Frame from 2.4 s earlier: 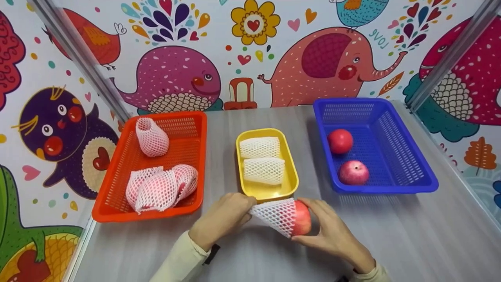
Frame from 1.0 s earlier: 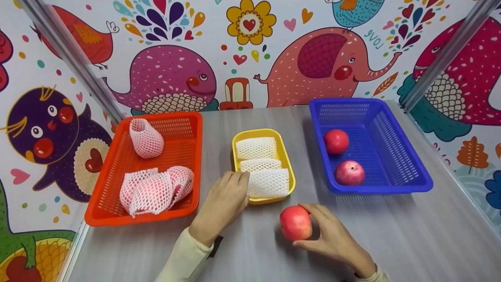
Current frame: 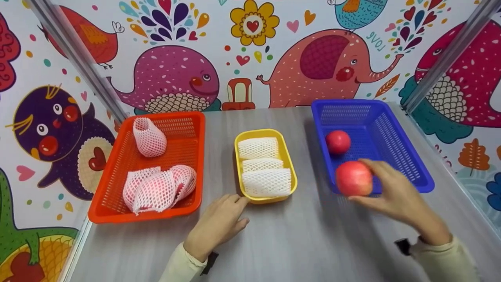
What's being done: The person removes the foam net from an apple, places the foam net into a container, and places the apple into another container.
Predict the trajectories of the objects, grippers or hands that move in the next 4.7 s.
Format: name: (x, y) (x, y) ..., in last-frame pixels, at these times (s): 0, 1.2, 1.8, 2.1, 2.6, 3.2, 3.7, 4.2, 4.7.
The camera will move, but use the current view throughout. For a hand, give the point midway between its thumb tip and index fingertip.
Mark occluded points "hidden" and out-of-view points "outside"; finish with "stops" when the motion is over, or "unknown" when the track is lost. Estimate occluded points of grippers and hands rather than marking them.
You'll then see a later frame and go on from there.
red apple: (354, 179) (375, 172) (379, 173) stops
red apple: (157, 191) (157, 191) (157, 191) (157, 191) (157, 191) (157, 191) (160, 186) (162, 179) (197, 186)
white foam net: (155, 193) (155, 193) (155, 193) (155, 193) (155, 193) (155, 193) (163, 184) (166, 176) (204, 183)
left hand: (247, 217) (246, 220) (250, 218) (252, 218) (228, 200) (168, 183) (161, 191) (162, 184) (201, 189)
right hand: (353, 183) (373, 174) (339, 182) (316, 202) (310, 206) (307, 211) stops

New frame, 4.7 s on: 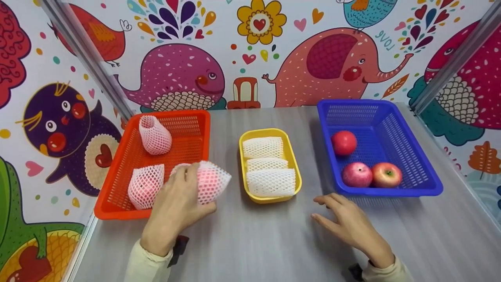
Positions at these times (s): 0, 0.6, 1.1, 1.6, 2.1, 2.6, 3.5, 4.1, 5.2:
red apple: (202, 185) (248, 210) (265, 225) (265, 224) (267, 227) (278, 228) (293, 225) (306, 220) (308, 229)
white foam net: (209, 183) (253, 210) (270, 225) (269, 224) (271, 227) (282, 227) (287, 226) (276, 217) (274, 148)
left hand: (205, 188) (249, 215) (267, 229) (267, 228) (269, 231) (280, 230) (272, 224) (255, 217) (260, 155)
right hand: (313, 212) (314, 214) (313, 217) (309, 220) (305, 222) (293, 230) (296, 229) (308, 226) (310, 235)

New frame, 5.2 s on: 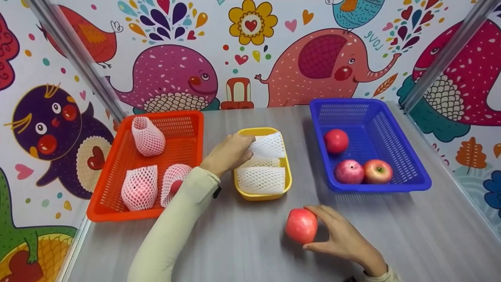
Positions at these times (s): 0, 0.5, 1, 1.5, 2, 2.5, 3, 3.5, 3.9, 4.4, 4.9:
red apple: (301, 226) (300, 225) (299, 224) (304, 219) (341, 166) (362, 145) (359, 148) (356, 151) stops
left hand: (253, 154) (249, 162) (250, 211) (251, 214) (249, 220) (252, 224) (252, 225) (251, 223) (255, 221) (257, 221) (254, 215)
right hand: (304, 232) (302, 231) (301, 230) (306, 224) (342, 173) (362, 149) unknown

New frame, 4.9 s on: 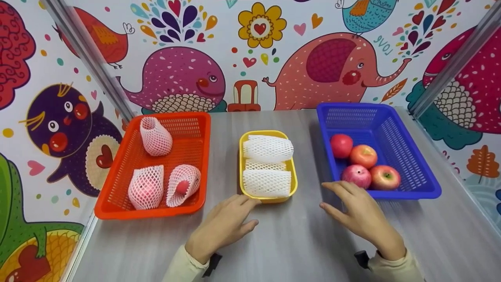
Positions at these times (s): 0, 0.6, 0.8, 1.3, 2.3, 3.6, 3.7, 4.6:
red apple: (183, 184) (183, 184) (183, 184) (183, 185) (184, 177) (254, 206) (259, 209) (284, 222)
white foam net: (183, 186) (183, 186) (184, 186) (184, 185) (185, 178) (258, 207) (263, 210) (286, 225)
left hand: (259, 217) (227, 189) (212, 176) (189, 173) (187, 171) (256, 209) (260, 211) (285, 226)
right hand: (322, 198) (320, 202) (320, 201) (322, 201) (323, 204) (317, 208) (314, 208) (290, 226)

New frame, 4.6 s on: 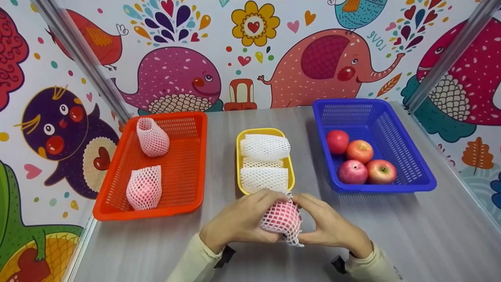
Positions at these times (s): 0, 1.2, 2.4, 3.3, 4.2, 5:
red apple: (281, 218) (303, 198) (321, 190) (324, 189) (345, 147) (342, 152)
white foam net: (283, 220) (286, 209) (270, 151) (268, 155) (263, 157) (263, 157)
left hand: (283, 222) (277, 216) (260, 160) (253, 172) (250, 205) (254, 212)
right hand: (288, 222) (307, 202) (322, 195) (326, 193) (345, 150) (339, 167)

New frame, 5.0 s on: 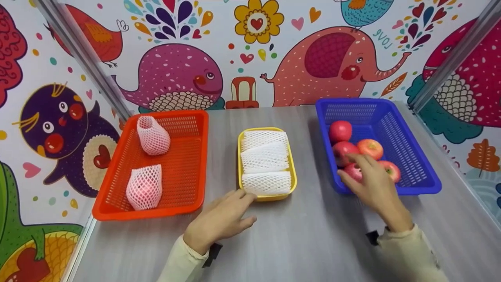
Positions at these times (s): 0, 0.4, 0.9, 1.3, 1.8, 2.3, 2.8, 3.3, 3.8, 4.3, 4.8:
red apple: (144, 190) (144, 190) (144, 190) (144, 190) (146, 190) (147, 189) (151, 177) (168, 169) (215, 188) (251, 210) (268, 216)
white foam net: (145, 187) (145, 187) (145, 187) (145, 187) (149, 188) (150, 186) (155, 174) (175, 166) (222, 186) (257, 209) (274, 215)
left hand: (256, 214) (259, 219) (258, 217) (214, 188) (150, 183) (151, 186) (150, 184) (170, 173) (217, 191) (249, 211) (266, 218)
right hand: (342, 169) (322, 195) (319, 197) (319, 198) (318, 200) (315, 202) (319, 203) (316, 204) (315, 205) (311, 208) (300, 214)

